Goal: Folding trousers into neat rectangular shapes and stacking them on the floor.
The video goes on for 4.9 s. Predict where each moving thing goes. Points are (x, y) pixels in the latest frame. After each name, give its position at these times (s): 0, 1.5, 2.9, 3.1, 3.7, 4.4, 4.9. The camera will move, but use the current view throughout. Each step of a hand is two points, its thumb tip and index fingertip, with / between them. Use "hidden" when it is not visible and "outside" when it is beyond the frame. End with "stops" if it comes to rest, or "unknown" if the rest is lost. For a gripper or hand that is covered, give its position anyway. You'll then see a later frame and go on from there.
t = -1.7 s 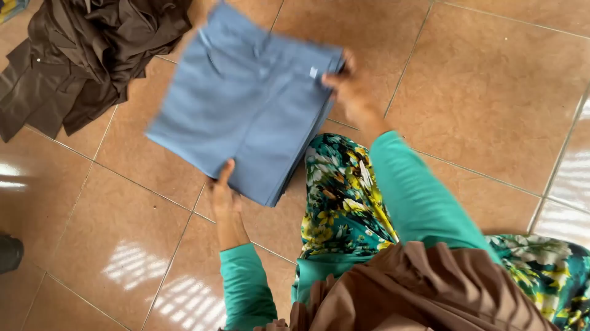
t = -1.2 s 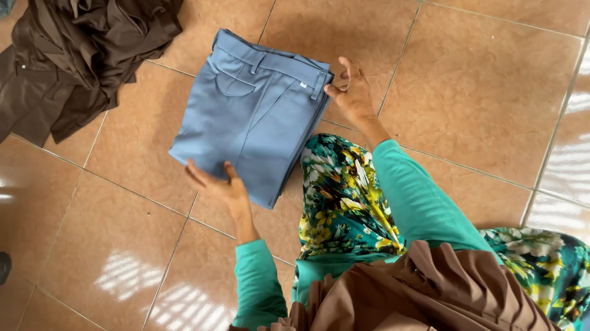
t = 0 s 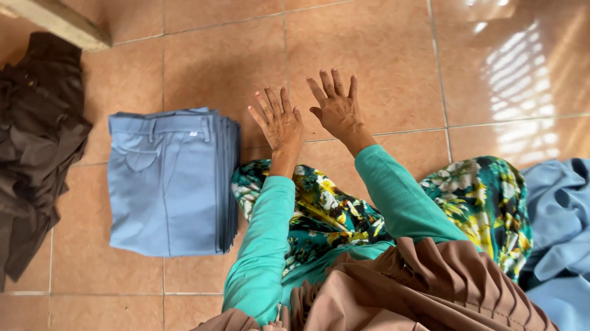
blue-grey trousers: hidden outside (444, 91) (471, 132) (411, 81) (435, 142) (410, 127)
left hand: (296, 109)/(281, 89) (544, 174)/(553, 170) (317, 87)/(323, 88) (309, 128)/(306, 114) (324, 82)/(317, 82) (324, 109)/(321, 127) (260, 75)/(254, 89)
right hand: (313, 111)/(310, 78) outside (481, 9)/(480, 3) (396, 77)/(400, 54) (445, 30)/(443, 18) (338, 134)/(332, 123) (375, 138)/(367, 113)

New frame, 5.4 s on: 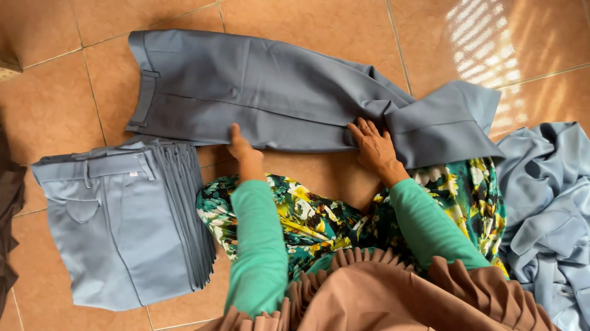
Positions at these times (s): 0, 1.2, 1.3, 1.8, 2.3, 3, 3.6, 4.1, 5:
blue-grey trousers: (309, 101) (299, 85) (299, 89) (298, 89) (286, 89) (269, 88) (286, 87) (294, 87) (296, 89)
left hand: (234, 118)/(232, 133) (238, 129)/(244, 127) (243, 133)/(246, 137) (250, 121)/(242, 131) (222, 106)/(231, 110) (181, 105)/(195, 111) (199, 127)/(210, 135) (295, 136)/(294, 127) (282, 140)/(285, 135)
right hand: (366, 154)/(351, 123) (481, 120)/(484, 96) (474, 123)/(490, 103) (451, 93)/(473, 62) (426, 100)/(438, 82) (389, 104)/(393, 90) (468, 104)/(457, 96) (460, 85)/(468, 79) (474, 115)/(480, 95)

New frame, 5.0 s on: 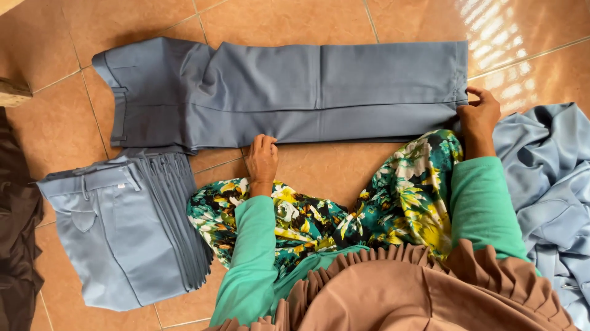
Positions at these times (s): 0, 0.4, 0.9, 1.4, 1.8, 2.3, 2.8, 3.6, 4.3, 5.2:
blue-grey trousers: (281, 94) (284, 98) (351, 90) (289, 90) (277, 95) (301, 95) (348, 93) (315, 110) (227, 133) (288, 134)
left hand: (271, 145)/(272, 140) (290, 134)/(290, 125) (404, 113)/(398, 90) (280, 106)/(294, 112) (291, 125)/(279, 130) (324, 143)/(320, 127) (269, 146)/(256, 146) (289, 155)/(268, 156) (230, 128)/(229, 115) (299, 163)/(287, 158)
right hand: (463, 109)/(467, 89) (443, 109)/(453, 111) (582, 8)/outside (346, 75)/(349, 61) (394, 109)/(413, 96) (428, 74)/(421, 58) (412, 28)/outside (331, 173)/(333, 135) (310, 174)/(312, 175) (340, 141)/(341, 142)

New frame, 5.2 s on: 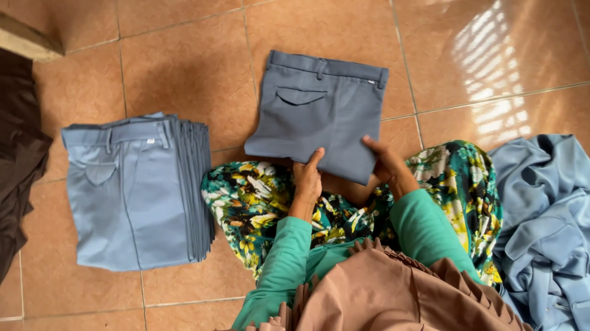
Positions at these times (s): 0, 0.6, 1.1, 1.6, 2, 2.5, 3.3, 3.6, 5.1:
blue-grey trousers: (318, 118) (234, 122) (128, 209) (110, 191) stops
blue-grey trousers: hidden hidden hidden hidden hidden hidden outside outside (555, 171)
left hand: (324, 147)/(311, 141) (183, 152)/(171, 138) (128, 272)/(111, 270) (125, 249)/(78, 255) (236, 144)/(218, 134) (272, 115)/(255, 104) (527, 187)/(540, 163) (509, 228)/(541, 216) (454, 106)/(448, 96)
right hand: (366, 135)/(363, 138) (310, 49)/(303, 37) (170, 152)/(168, 122) (184, 133)/(179, 105) (229, 134)/(222, 107) (288, 113)/(291, 85) outside (588, 271)/outside (507, 108)/(517, 96)

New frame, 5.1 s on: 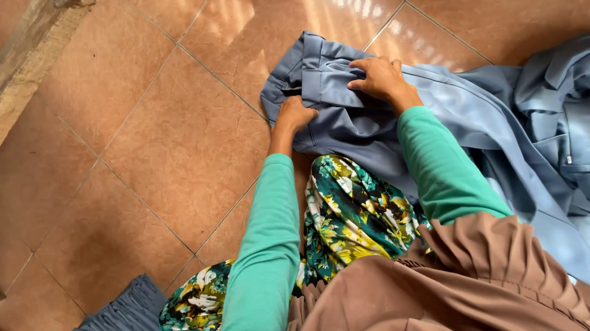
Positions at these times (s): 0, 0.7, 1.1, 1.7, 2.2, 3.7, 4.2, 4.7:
blue-grey trousers: (415, 115) (360, 124) (361, 126) (279, 138) (272, 136) (176, 148) (223, 136) (236, 146)
left hand: (312, 112)/(305, 106) (198, 159)/(206, 153) (228, 142)/(214, 158) (123, 203)/(109, 223) (190, 186)/(204, 195) (154, 200)/(143, 178) (232, 175)/(233, 161) (246, 102)/(245, 92)
right hand: (351, 86)/(353, 72) (248, 164)/(243, 152) (291, 168)/(274, 150) (269, 183)/(242, 166) (249, 186)/(225, 172) (319, 50)/(293, 35) (388, 82)/(384, 65) (396, 102)/(408, 89)

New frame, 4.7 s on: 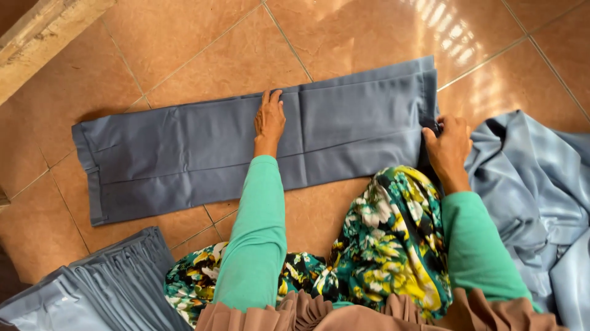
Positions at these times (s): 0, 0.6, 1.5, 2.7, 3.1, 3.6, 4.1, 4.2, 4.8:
blue-grey trousers: (263, 143) (231, 156) (230, 154) (226, 168) (239, 169) (281, 169) (272, 168) (273, 169) (246, 200)
left hand: (279, 103)/(280, 94) (239, 109)/(238, 107) (277, 149)/(268, 136) (245, 199)/(232, 189) (268, 212)/(261, 197) (350, 216)/(346, 210) (252, 211)/(235, 210) (251, 210)/(228, 213) (222, 239)/(227, 227)
right hand: (423, 131)/(438, 120) (393, 84)/(397, 70) (406, 132)/(431, 135) (338, 165)/(347, 142) (355, 147)/(353, 136) (248, 187)/(241, 166) (299, 189)/(296, 164) (300, 189)/(295, 164) (314, 215)/(286, 195)

